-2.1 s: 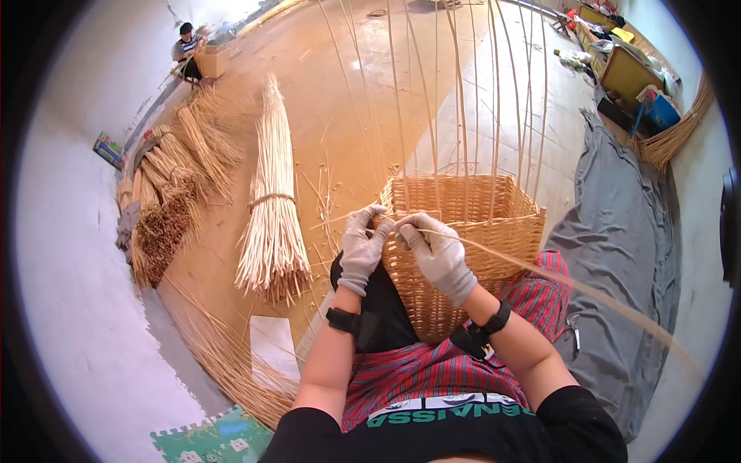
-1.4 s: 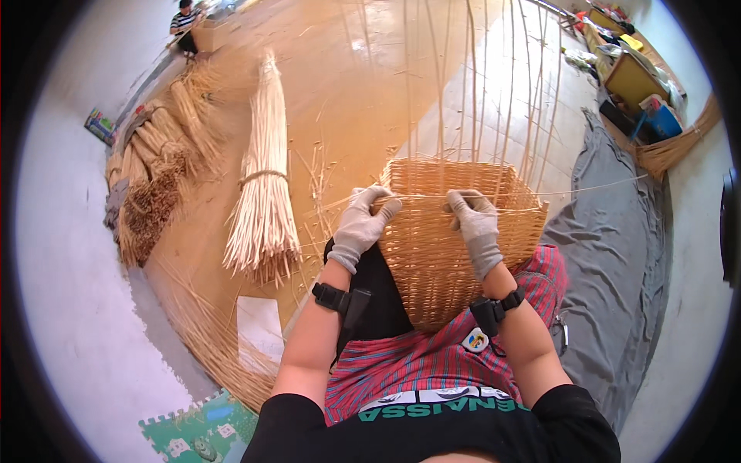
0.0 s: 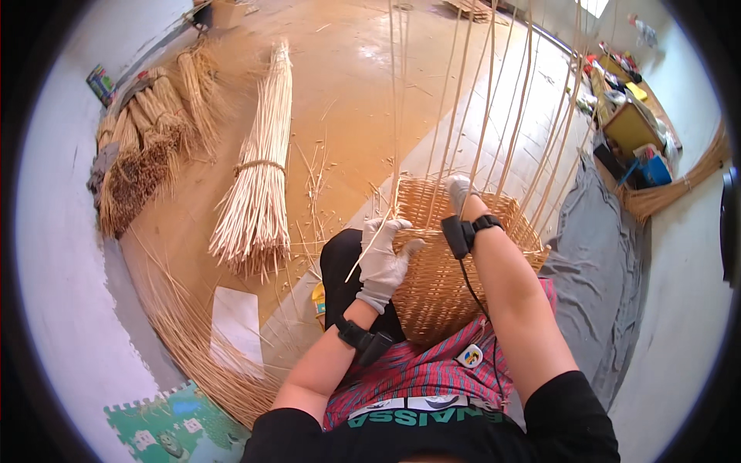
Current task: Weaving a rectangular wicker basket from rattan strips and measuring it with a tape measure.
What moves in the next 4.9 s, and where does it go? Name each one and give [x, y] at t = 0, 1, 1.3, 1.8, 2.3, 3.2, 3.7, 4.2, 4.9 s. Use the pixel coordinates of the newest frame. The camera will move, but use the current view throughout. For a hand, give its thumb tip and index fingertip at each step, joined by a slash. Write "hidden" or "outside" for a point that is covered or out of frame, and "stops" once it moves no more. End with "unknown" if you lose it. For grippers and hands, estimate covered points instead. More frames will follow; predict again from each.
rectangular wicker basket: [454, 264] [437, 241] [445, 247] [450, 237] [442, 226] [446, 239] [448, 233] [452, 231] [451, 241]
rattan strip: hidden [556, 286] [424, 231] [290, 195] [299, 201] [465, 290] [414, 309] [388, 308] [458, 241]
left hand: [421, 241]/[403, 223] [472, 278]/[484, 263] [399, 242]/[390, 224] [395, 242]/[385, 224] [395, 244]/[386, 226] [388, 247]/[393, 235] [393, 233]/[379, 216] [396, 246]/[392, 220] [375, 228]/[391, 226]
right hand: [447, 169]/[444, 170] [538, 291]/[532, 282] [429, 248]/[420, 229] [406, 246]/[396, 222] [406, 244]/[394, 223] [429, 277]/[429, 264] [392, 259]/[380, 236] [378, 259]/[372, 241] [422, 238]/[417, 232]

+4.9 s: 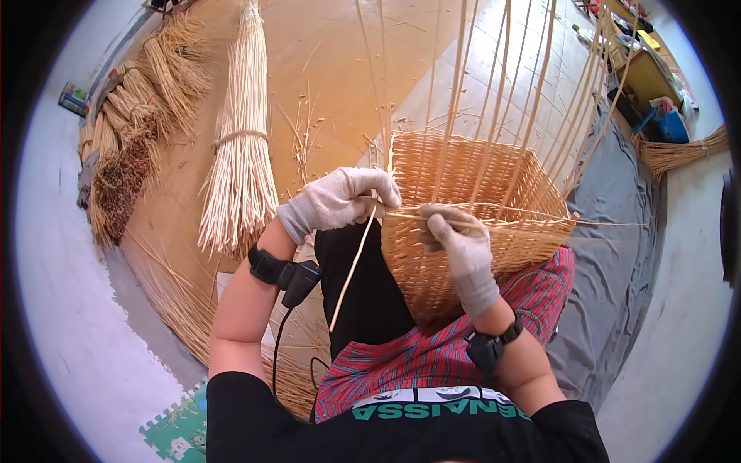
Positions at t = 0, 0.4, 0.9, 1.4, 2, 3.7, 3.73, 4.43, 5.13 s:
rectangular wicker basket: [465, 222] [470, 232] [457, 231] [477, 236] [470, 226] [475, 225] [473, 227] [460, 221] [454, 211]
blue and white tape measure: [481, 342] [481, 342] [481, 342] [481, 342] [481, 342] [480, 337] [480, 337] [481, 256] [448, 158]
rattan strip: [475, 222] [470, 202] [465, 194] [493, 198] [491, 205] [493, 194] [491, 195] hidden hidden
left hand: [371, 209]/[390, 207] [401, 211]/[401, 204] [393, 197]/[420, 187] [401, 199]/[378, 168] [408, 204]/[396, 172] [409, 208]/[399, 177] [408, 208]/[398, 176] [395, 159]/[396, 125] [397, 157]/[401, 126]
right hand: [429, 221]/[423, 212] [463, 193]/[467, 178] [483, 207]/[481, 182] [437, 236]/[444, 193] [395, 196]/[404, 183] [488, 356]/[490, 340] [486, 354]/[488, 337] [477, 251]/[475, 233] [441, 159]/[447, 136]

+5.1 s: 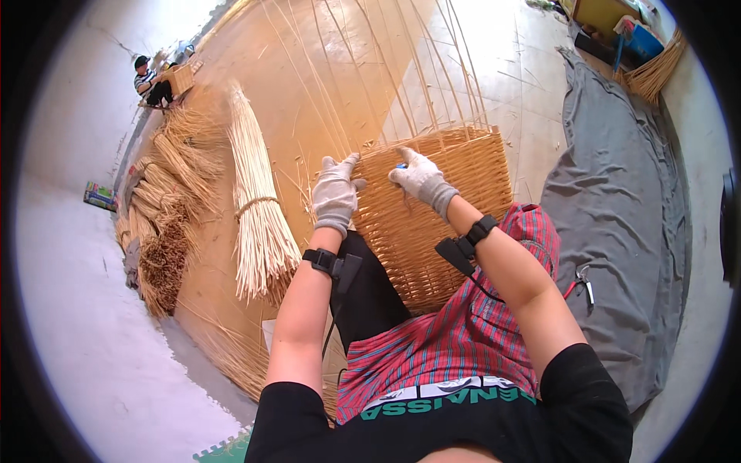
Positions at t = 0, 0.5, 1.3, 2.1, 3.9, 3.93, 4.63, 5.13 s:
rectangular wicker basket: [431, 214] [436, 215] [431, 211] [436, 204] [439, 234] [438, 235] [436, 230] [436, 230]
blue and white tape measure: [401, 170] [423, 207] [437, 241] [441, 309] hidden hidden [462, 310] [473, 280]
left hand: [359, 185]/[353, 159] [375, 175]/[369, 142] [361, 187]/[360, 194] [366, 160]/[348, 133] [361, 231]/[349, 199] [359, 231]/[346, 198] [451, 296]/[452, 284] [422, 258]/[415, 251]
right hand: [391, 174]/[398, 152] [413, 215]/[419, 196] [429, 241]/[433, 237] [436, 291]/[436, 304] [421, 234]/[425, 191] [420, 233]/[423, 190] [430, 300]/[424, 250] [464, 244]/[459, 251]

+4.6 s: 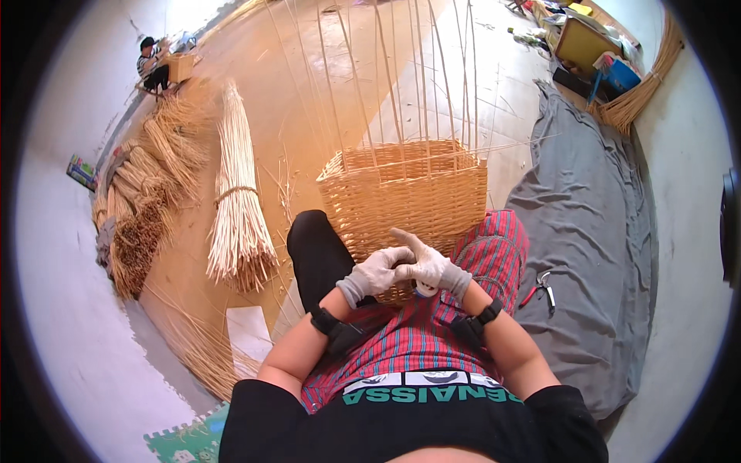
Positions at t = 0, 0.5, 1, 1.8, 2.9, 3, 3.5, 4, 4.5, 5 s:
blue and white tape measure: [425, 287] [438, 268] [404, 249] [412, 245] [409, 227] [408, 222] [406, 223] [412, 306] [415, 299] [414, 300]
left hand: [415, 273]/[416, 264] [390, 239]/[384, 234] [383, 287]/[376, 284] [388, 286]/[380, 283] [394, 276]/[377, 271] [394, 275]/[378, 270] [390, 272]/[376, 268] [393, 265]/[377, 261] [393, 262]/[377, 256] [392, 273]/[379, 267]
right hand: [395, 273]/[392, 233] [429, 232]/[424, 239] [400, 219]/[394, 222] [406, 210]/[401, 217] [402, 195]/[397, 201] [402, 191]/[396, 197] [403, 199]/[398, 209] [409, 285]/[407, 294] [409, 278]/[412, 289] [410, 278]/[403, 280]

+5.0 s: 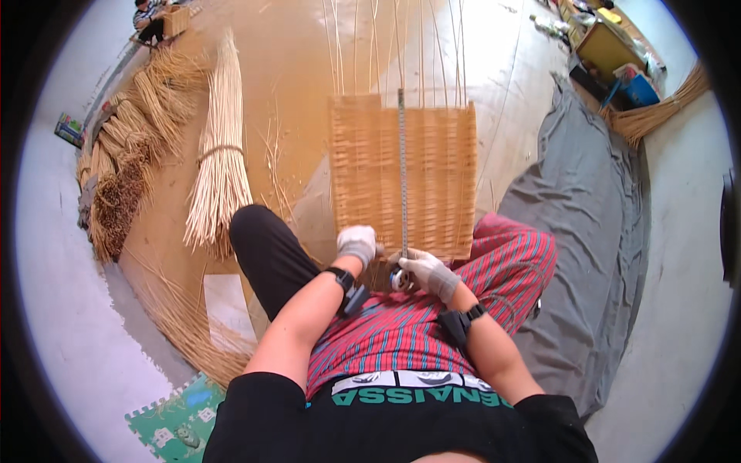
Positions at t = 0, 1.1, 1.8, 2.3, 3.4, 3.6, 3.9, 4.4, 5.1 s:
rectangular wicker basket: [402, 179] [401, 181] [399, 177] [405, 177] [357, 171] [371, 162] [370, 156] [318, 161] [318, 155]
blue and white tape measure: [401, 279] [469, 341] [469, 341] [469, 341] hidden hidden hidden [401, 231] [342, 116]
left hand: [382, 252]/[368, 243] [395, 273]/[390, 268] [384, 167]/[392, 148] [379, 179]/[388, 159] [321, 175]/[285, 154] [402, 166]/[384, 124] [391, 134]/[372, 107] [265, 125]/[242, 112] [269, 124]/[245, 105]
right hand: [400, 260]/[392, 261] [404, 186]/[417, 143] [403, 183]/[410, 145] [476, 192]/[498, 172] [403, 205]/[427, 180] [409, 222]/[429, 185] [455, 323]/[435, 306] [427, 244]/[406, 212] [346, 116]/[354, 109]

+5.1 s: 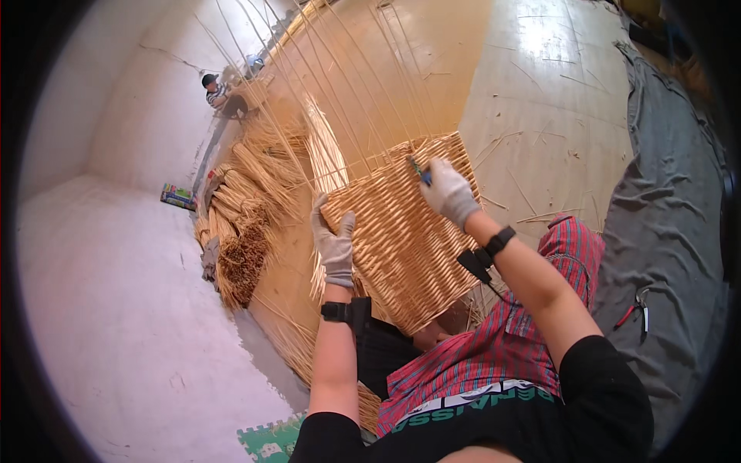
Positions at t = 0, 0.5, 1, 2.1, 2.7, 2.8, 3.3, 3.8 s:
rectangular wicker basket: [403, 229] [421, 231] [432, 228] [437, 215] [451, 213] [454, 210] [451, 202] [447, 202]
blue and white tape measure: [426, 176] [498, 209] [506, 194] [461, 154] [460, 176] [470, 191] [491, 227] [492, 242]
left hand: [353, 212]/[328, 199] [370, 216]/[351, 201] [382, 195]/[366, 179] [373, 195]/[358, 188] [439, 284]/[417, 271] [439, 281]/[417, 268] [437, 268]/[417, 260] [433, 264]/[412, 258]
right hand: [424, 182]/[431, 172] [489, 200]/[490, 201] [515, 177]/[505, 189] [437, 151]/[443, 147] [424, 154]/[442, 167] [440, 172]/[456, 199] [470, 207]/[471, 229] [470, 221]/[472, 244]

